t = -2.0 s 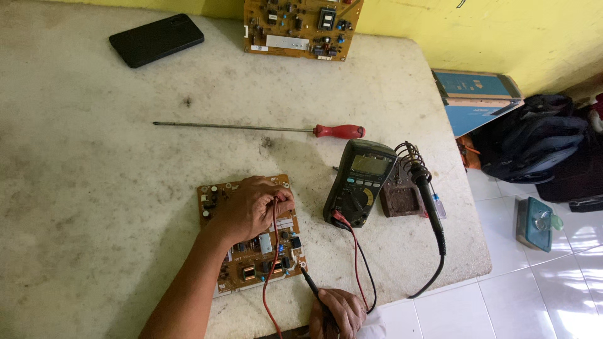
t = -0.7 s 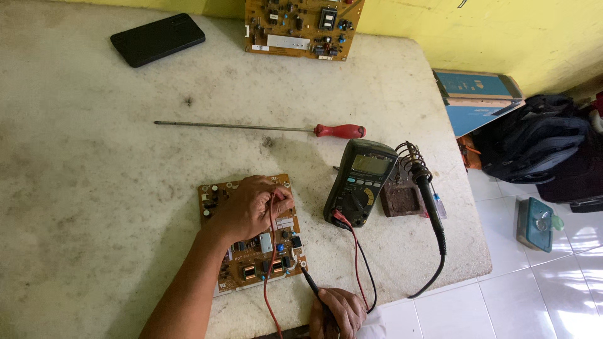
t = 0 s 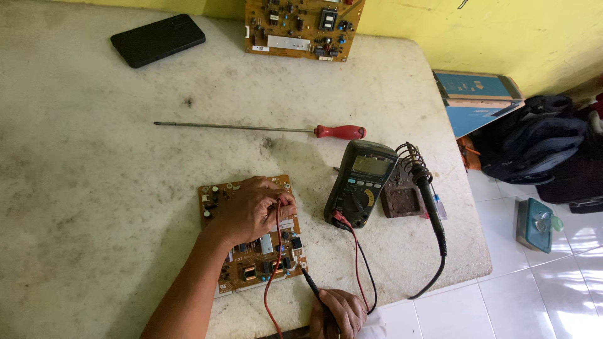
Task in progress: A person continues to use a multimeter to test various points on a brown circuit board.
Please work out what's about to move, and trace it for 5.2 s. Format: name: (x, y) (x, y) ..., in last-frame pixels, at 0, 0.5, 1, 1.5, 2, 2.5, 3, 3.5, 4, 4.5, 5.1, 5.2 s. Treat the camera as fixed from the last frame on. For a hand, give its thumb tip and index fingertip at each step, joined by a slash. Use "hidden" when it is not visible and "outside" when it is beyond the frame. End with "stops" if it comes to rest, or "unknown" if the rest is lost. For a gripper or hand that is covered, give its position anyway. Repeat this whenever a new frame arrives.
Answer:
red multimeter probe: (280, 202) (280, 201) (280, 201) (281, 200) (263, 196) (234, 205) (243, 208) (249, 214) stops
left hand: (295, 208)/(285, 212) (295, 209)/(287, 211) (295, 207)/(287, 212) (295, 208)/(288, 211) (284, 197)/(282, 205) (262, 209)/(263, 215) (266, 213)/(264, 216) stops

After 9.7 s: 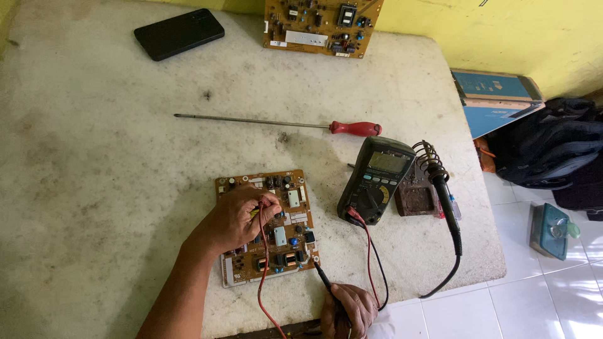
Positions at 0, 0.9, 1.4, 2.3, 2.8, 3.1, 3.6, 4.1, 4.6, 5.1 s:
red multimeter probe: (262, 204) (263, 202) (262, 203) (199, 209) (207, 205) (220, 190) (224, 184) (226, 184) (231, 183) (226, 185)
left hand: (277, 208)/(275, 210) (278, 206)/(272, 210) (279, 207)/(273, 211) (207, 209)/(217, 206) (216, 205)/(221, 202) (234, 198)/(232, 204) (238, 198)/(233, 201) (238, 196)/(233, 202) (241, 197)/(237, 200) (237, 195)/(231, 203)

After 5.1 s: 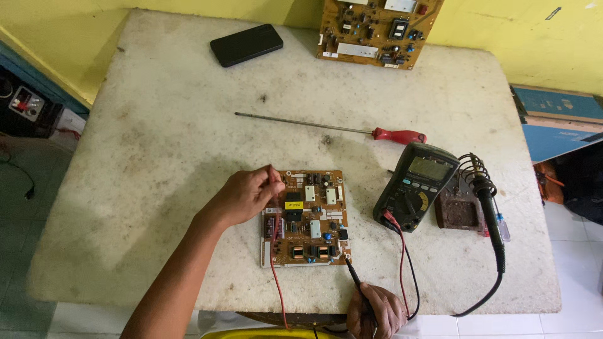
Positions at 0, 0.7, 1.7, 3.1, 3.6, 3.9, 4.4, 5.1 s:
red multimeter probe: (272, 174) (255, 193) (252, 196) stops
left hand: (281, 184)/(275, 191) (271, 195)/(270, 193) (266, 198)/(267, 196) (267, 199)/(268, 196) (258, 197)/(259, 197) stops

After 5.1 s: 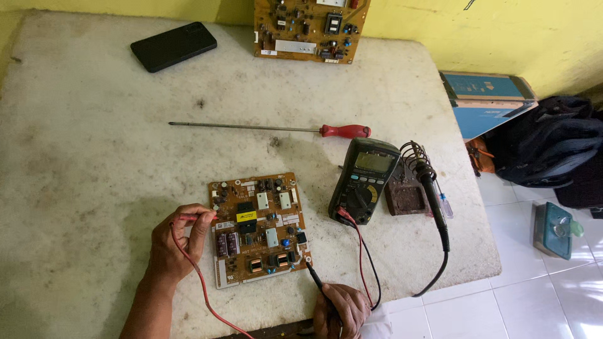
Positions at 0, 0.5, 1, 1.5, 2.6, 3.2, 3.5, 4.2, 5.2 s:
red multimeter probe: (194, 218) (195, 217) (193, 218) (206, 223) stops
left hand: (207, 216)/(210, 215) (206, 216)/(208, 214) (207, 217)/(210, 214) (222, 220)/(222, 215) stops

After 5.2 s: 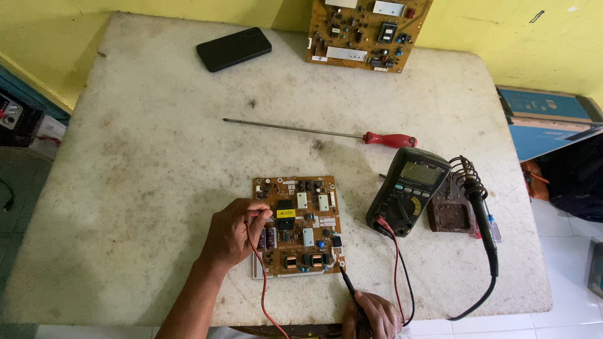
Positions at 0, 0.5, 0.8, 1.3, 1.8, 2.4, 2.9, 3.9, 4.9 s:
red multimeter probe: (253, 214) (251, 214) (251, 213) (250, 213) (280, 212) (286, 219) stops
left hand: (266, 214)/(266, 209) (265, 214)/(265, 209) (265, 214)/(265, 209) (265, 213)/(265, 209) (301, 213)/(299, 219) (303, 219)/(300, 221) stops

